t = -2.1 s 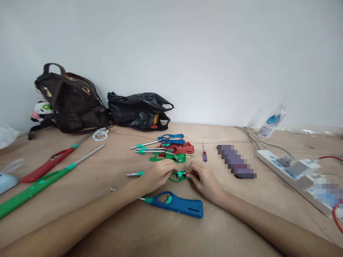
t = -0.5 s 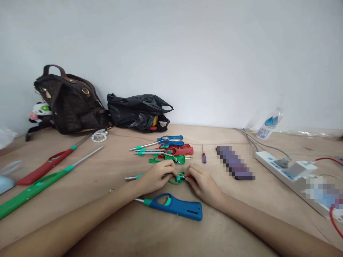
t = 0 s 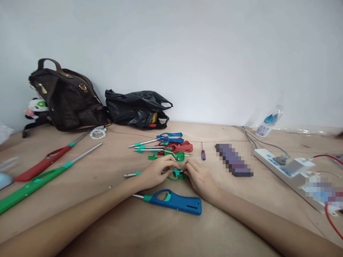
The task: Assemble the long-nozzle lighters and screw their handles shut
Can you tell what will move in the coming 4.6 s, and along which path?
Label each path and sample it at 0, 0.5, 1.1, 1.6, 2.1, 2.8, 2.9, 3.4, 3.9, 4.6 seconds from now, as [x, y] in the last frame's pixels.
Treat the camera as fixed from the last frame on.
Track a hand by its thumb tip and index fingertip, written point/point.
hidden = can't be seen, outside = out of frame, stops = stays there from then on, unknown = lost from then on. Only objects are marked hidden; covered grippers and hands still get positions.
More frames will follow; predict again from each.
left hand: [172, 170]/[180, 172] [171, 170]/[179, 174] [177, 167]/[183, 170] [178, 168]/[180, 171] [178, 171]/[180, 172] [177, 169]/[179, 172] [177, 169]/[179, 172] [172, 172]/[174, 175] [174, 178]/[173, 179] [170, 185]/[175, 180]
right hand: [187, 170]/[183, 175] [186, 173]/[185, 180] [186, 172]/[182, 176] [186, 173]/[182, 175] [186, 173]/[182, 174] [186, 172]/[183, 175] [186, 172]/[183, 175] [186, 172]/[184, 176] [187, 171]/[186, 177] [188, 179]/[183, 179]

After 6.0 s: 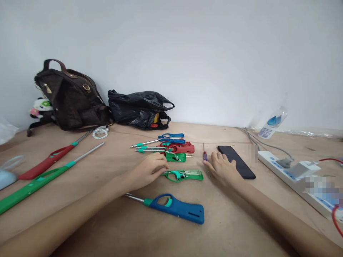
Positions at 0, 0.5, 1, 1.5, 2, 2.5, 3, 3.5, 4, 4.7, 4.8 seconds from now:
green handle cover: [172, 157] [172, 157] [172, 157] [171, 158] [171, 160] [182, 157] [180, 165] [181, 169] [188, 184] [185, 167] [182, 168]
left hand: [166, 168]/[168, 173] [165, 170]/[165, 175] [164, 169]/[164, 176] [164, 168]/[164, 174] [163, 167]/[166, 173] [162, 167]/[165, 172] [161, 168]/[164, 172] [162, 169]/[164, 171] [160, 170]/[161, 170] [158, 173]/[162, 168] [158, 172]/[164, 166]
right hand: [205, 162]/[211, 161] [190, 180]/[186, 175] [191, 177]/[186, 176] [183, 160]/[180, 156] [188, 159]/[182, 158] [199, 147]/[190, 151] [201, 165]/[190, 165] [192, 175]/[191, 177] [188, 184]/[193, 177] [192, 170]/[188, 164] [189, 172]/[183, 165]

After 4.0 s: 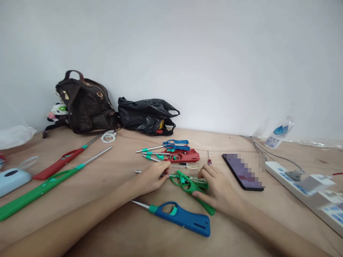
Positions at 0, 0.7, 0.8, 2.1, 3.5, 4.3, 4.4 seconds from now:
green long-nozzle lighter: [176, 178] [176, 178] [176, 178] [177, 178] [178, 175] [194, 172] [194, 171]
green handle cover: [195, 191] [191, 174] [189, 174] [188, 178] [188, 177] [213, 178] [213, 178]
left hand: [166, 175]/[167, 176] [164, 178]/[168, 173] [164, 177]/[169, 171] [168, 173]/[166, 177] [168, 172]/[176, 174] [170, 168]/[173, 157] [168, 169]/[171, 159]
right hand: [194, 191]/[199, 184] [198, 177]/[194, 171] [195, 178]/[189, 172] [192, 183]/[189, 177] [195, 181]/[195, 180] [195, 174]/[199, 176] [196, 173]/[199, 175]

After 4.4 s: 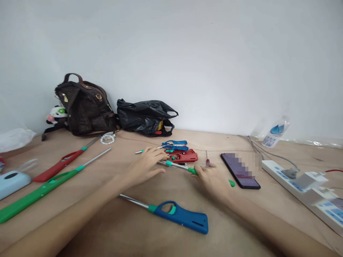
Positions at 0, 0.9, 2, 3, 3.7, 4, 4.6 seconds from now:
green long-nozzle lighter: [193, 171] [184, 186] [172, 178] [171, 180] stops
green handle cover: [211, 177] [206, 192] [185, 181] stops
small purple-handled screwdriver: [207, 161] [207, 161] [207, 161] [207, 161] [207, 161] [208, 160] [217, 146]
left hand: [167, 169]/[170, 160] [178, 184]/[178, 187] [177, 181]/[184, 179] [182, 184]/[184, 182] [182, 185]/[182, 182] [180, 185]/[184, 182] [179, 184]/[191, 182]
right hand: [194, 173]/[198, 175] [191, 186]/[188, 193] [215, 175]/[211, 179] [195, 178]/[196, 180] [197, 172]/[197, 174] [209, 163]/[211, 159] [221, 138]/[221, 144]

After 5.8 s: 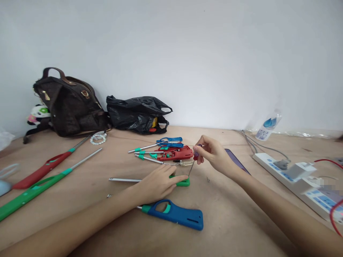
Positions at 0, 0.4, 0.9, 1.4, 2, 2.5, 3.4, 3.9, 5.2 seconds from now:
right hand: [192, 146]/[199, 150] [191, 149]/[197, 152] [192, 148]/[198, 152] [191, 151]/[196, 154] [190, 157]/[197, 160] [191, 154]/[192, 159] [188, 159]/[189, 160] [190, 159]/[191, 159] [187, 161]/[191, 162]

